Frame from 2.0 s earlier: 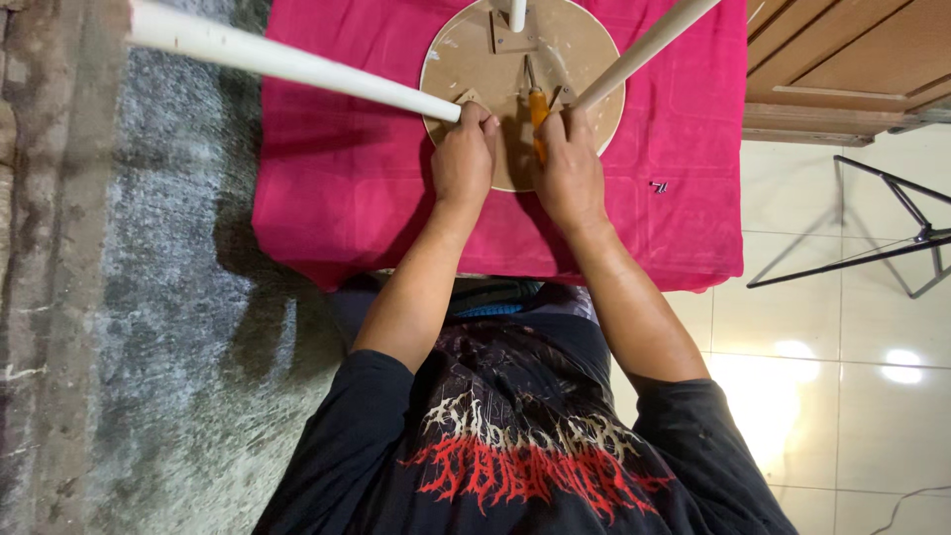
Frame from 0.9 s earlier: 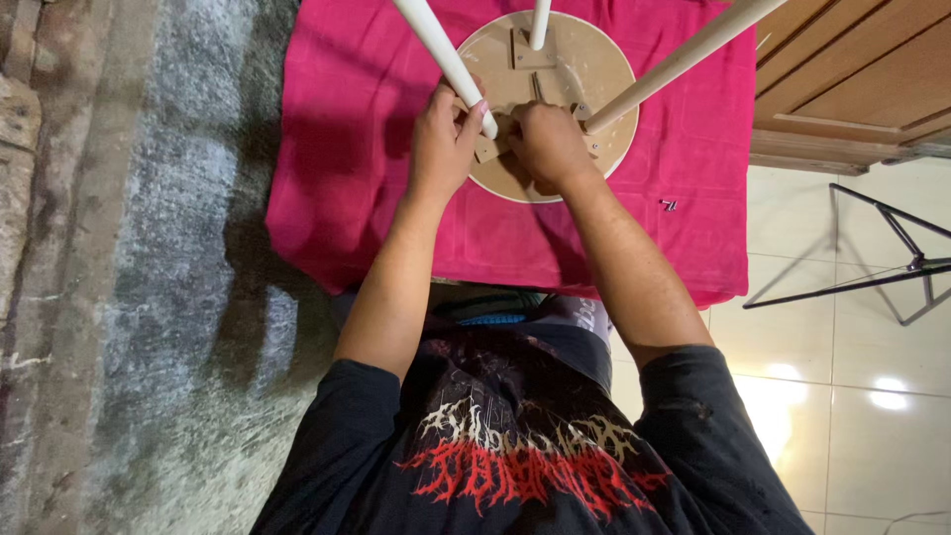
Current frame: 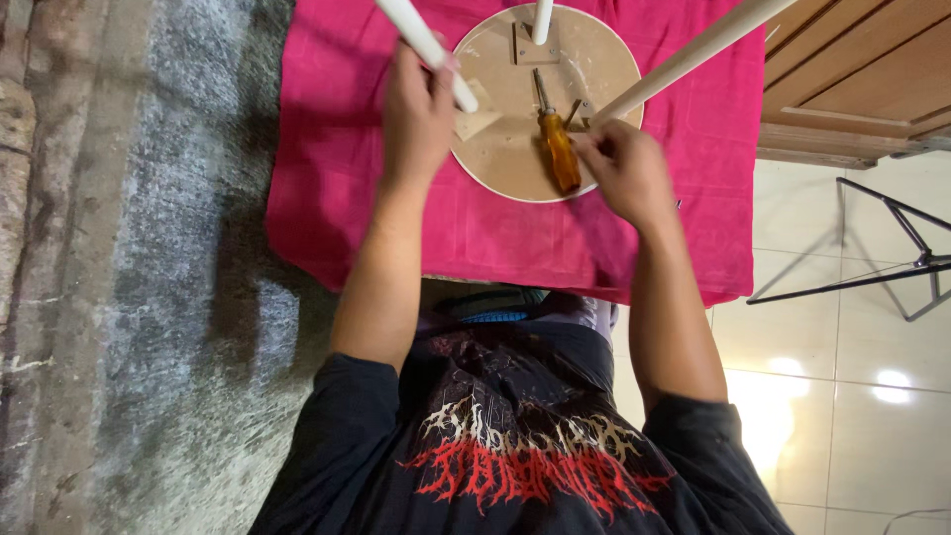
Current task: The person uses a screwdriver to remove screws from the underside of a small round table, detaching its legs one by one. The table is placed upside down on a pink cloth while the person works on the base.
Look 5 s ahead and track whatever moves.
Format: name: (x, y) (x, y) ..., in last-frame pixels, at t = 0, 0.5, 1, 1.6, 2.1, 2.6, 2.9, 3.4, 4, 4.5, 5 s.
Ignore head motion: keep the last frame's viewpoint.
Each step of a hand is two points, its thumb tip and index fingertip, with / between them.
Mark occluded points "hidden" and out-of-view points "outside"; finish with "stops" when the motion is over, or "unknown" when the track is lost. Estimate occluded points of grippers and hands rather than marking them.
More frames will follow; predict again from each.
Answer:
small round wooden table: (544, 103) (544, 103) (544, 103) (544, 103) (557, 107) (568, 104) (557, 97) (525, 90) stops
white table leg with square plate: (428, 48) (374, 67) (383, 84) stops
orange-handled screwdriver: (554, 137) (554, 137) (554, 137) (628, 143) (741, 171) (740, 177) (706, 177) (586, 159) (538, 127) (541, 114) (531, 112)
small metal screw: hidden (678, 191) (664, 167) (663, 201) hidden hidden hidden hidden hidden hidden hidden
left hand: (444, 61)/(436, 40) (385, 61)/(370, 62) (393, 103)/(363, 91) (592, 79)/(610, 15) (712, 75)/(697, 61) (642, 84)/(609, 115) (573, 104)/(555, 116) (508, 119)/(509, 108) (507, 150)/(518, 135) (512, 145)/(519, 135) (504, 147)/(508, 132)
right hand: (580, 147)/(592, 150) (671, 198)/(678, 193) (663, 173)/(672, 170) (590, 175)/(610, 180) (702, 193)/(703, 220) (694, 192)/(697, 220) (670, 185)/(679, 210) (590, 146)/(615, 157) (539, 113)/(576, 122) (521, 106)/(560, 113) (509, 122)/(544, 94)

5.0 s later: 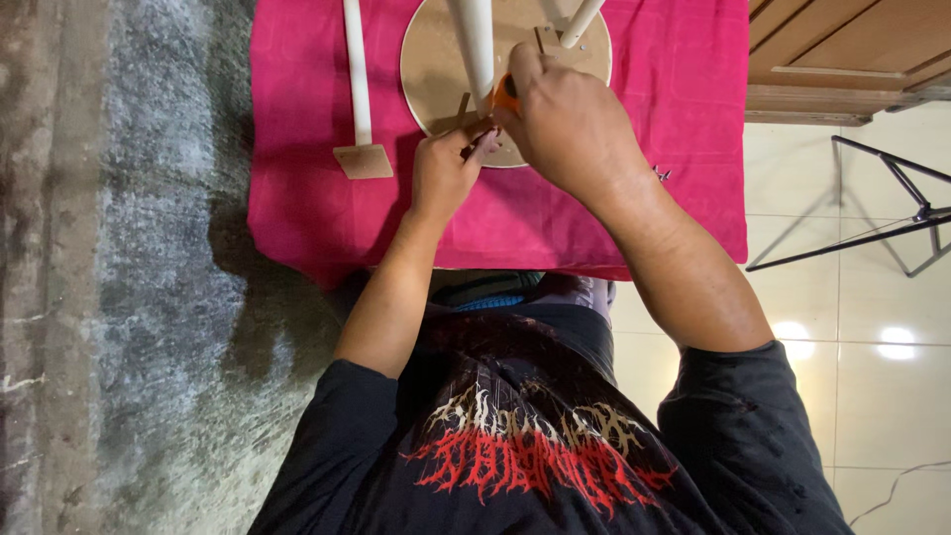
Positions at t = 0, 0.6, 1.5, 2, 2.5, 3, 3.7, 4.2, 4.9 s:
left hand: (491, 135)/(494, 119) (498, 137)/(500, 122) (502, 142)/(499, 118) (503, 142)/(497, 100) (506, 132)/(496, 98) stops
right hand: (493, 109)/(527, 78) (492, 113)/(510, 80) (497, 120)/(509, 67) (507, 111)/(511, 66) (511, 115)/(509, 73) (504, 109)/(518, 75) (499, 113)/(505, 68) (511, 116)/(509, 72) (485, 121)/(519, 74)

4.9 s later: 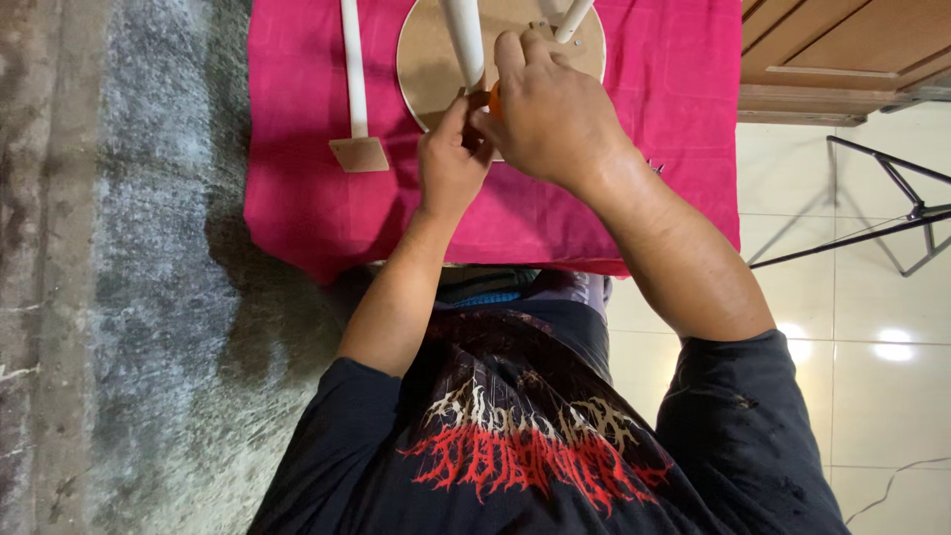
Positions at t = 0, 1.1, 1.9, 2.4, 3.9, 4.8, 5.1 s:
orange-handled screwdriver: (495, 101) (494, 95) (494, 94) (555, 75) (554, 96) (582, 89) (594, 69)
small metal screw: hidden hidden hidden (489, 122) (663, 146) (647, 150) (647, 150)
left hand: (496, 122)/(486, 88) (490, 124)/(489, 80) (488, 133)/(477, 144) (497, 126)/(488, 128) (472, 115)/(468, 105) (496, 104)/(493, 87) (542, 104)/(528, 91)
right hand: (480, 114)/(513, 67) (492, 111)/(510, 43) (484, 108)/(509, 47) (569, 77)/(589, 51) (662, 147)/(669, 144) (586, 122)/(594, 122) (601, 94)/(603, 100)

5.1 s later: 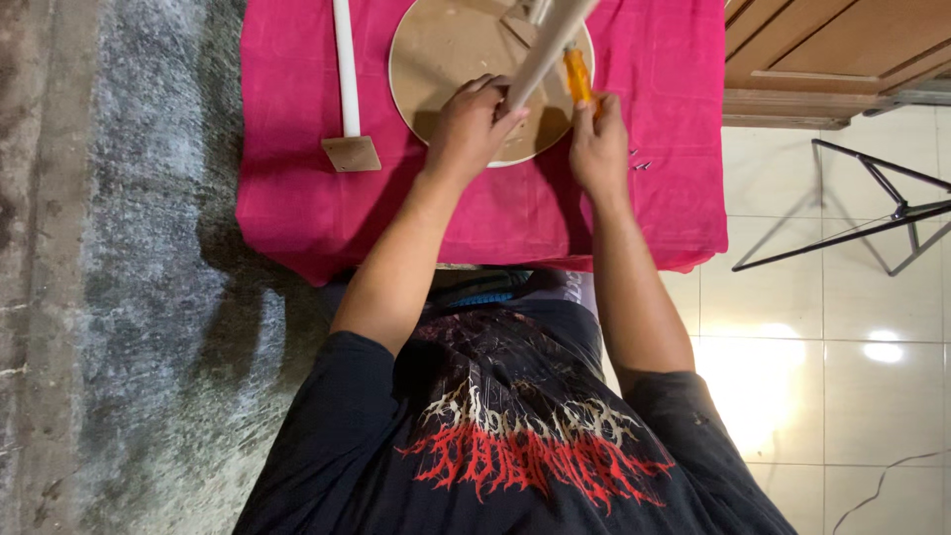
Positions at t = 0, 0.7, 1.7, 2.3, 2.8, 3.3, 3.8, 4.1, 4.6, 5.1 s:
orange-handled screwdriver: (576, 74) (613, 132) (542, 100) (522, 97) (522, 93) (521, 90) hidden hidden hidden hidden
left hand: (526, 109)/(512, 96) (511, 95)/(517, 83) (531, 123)/(539, 109) (531, 127)/(533, 116) (527, 126)/(527, 118) (528, 124)/(526, 124) (531, 123)/(533, 117) stops
right hand: (584, 99)/(587, 104) (635, 115)/(653, 121) (530, 88)/(568, 78) (516, 76)/(558, 68) (520, 92)/(560, 69) (505, 96)/(553, 58) (535, 103)/(541, 55) (525, 84)/(551, 61) (535, 96)/(547, 55) (527, 91)/(551, 59)

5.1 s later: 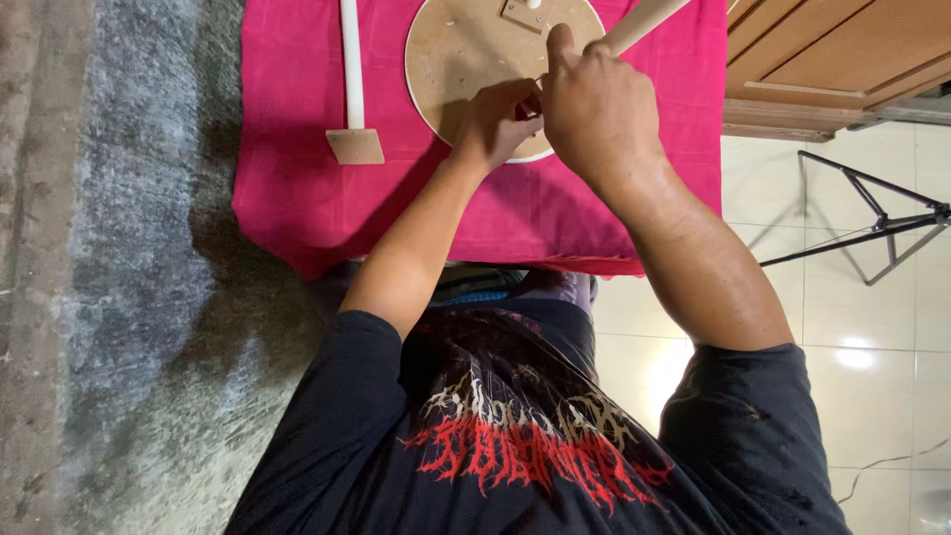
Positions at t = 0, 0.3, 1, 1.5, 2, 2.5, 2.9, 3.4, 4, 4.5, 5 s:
orange-handled screwdriver: hidden (543, 105) (538, 98) (535, 94) hidden hidden hidden (551, 90) (643, 101) (691, 96) (617, 177)
small metal screw: hidden hidden hidden hidden hidden hidden hidden (528, 108) (647, 168) (651, 158) hidden
left hand: (544, 117)/(540, 110) (539, 121)/(541, 118) (542, 115)/(540, 110) (543, 113)/(533, 114) (536, 121)/(532, 117) (538, 124)/(529, 121) (534, 124)/(530, 117) (535, 115)/(528, 114) (645, 172)/(644, 169) (495, 112)/(499, 78) outside
right hand: (547, 84)/(572, 53) (552, 103)/(565, 52) (548, 94)/(568, 48) (521, 88)/(559, 69) (530, 94)/(575, 67) (542, 86)/(568, 66) (544, 99)/(541, 76) (574, 85)/(562, 77) (689, 114)/(704, 102) (758, 95)/(772, 92) (619, 93)/(645, 61)

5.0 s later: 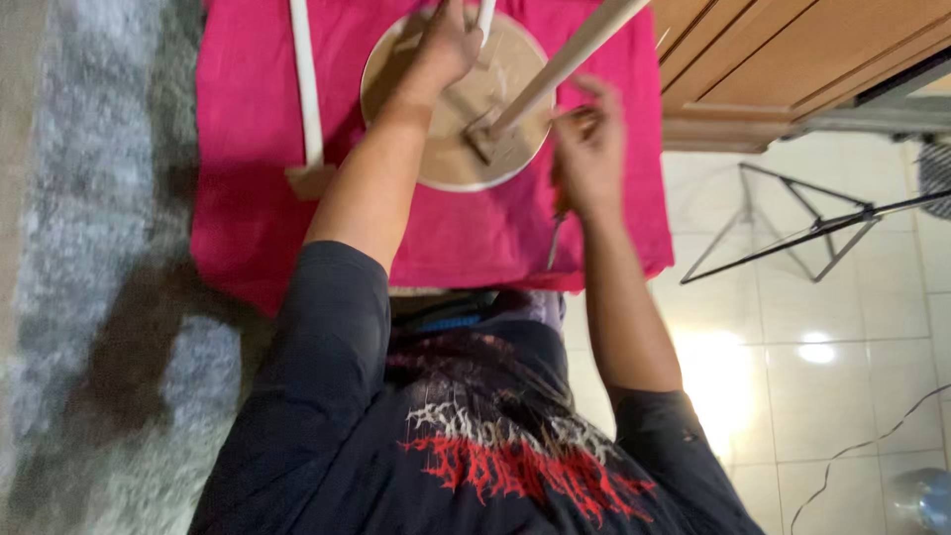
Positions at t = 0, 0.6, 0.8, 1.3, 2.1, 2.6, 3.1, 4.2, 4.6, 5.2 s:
small round wooden table: (459, 98) (474, 118) (471, 131) (459, 130) stops
orange-handled screwdriver: (560, 196) (585, 152) (583, 137) (554, 81) (535, 88) (536, 88) (533, 88) (525, 100) (522, 103) hidden
left hand: (480, 27)/outside (443, 3)/outside (421, 27)/(398, 13) (523, 115)/(538, 97) (503, 123)/(514, 111) (482, 125)/(514, 108) (499, 121)/(513, 109) (512, 123)/(502, 117) stops
right hand: (555, 117)/(576, 86) (586, 40)/(587, 46) (580, 28)/(585, 31) (564, 50)/(576, 35) (526, 75)/(538, 48) (529, 74)/(547, 45) (525, 73)/(543, 47) (499, 101)/(513, 64) (528, 82)/(551, 61) (515, 75)/(536, 51)

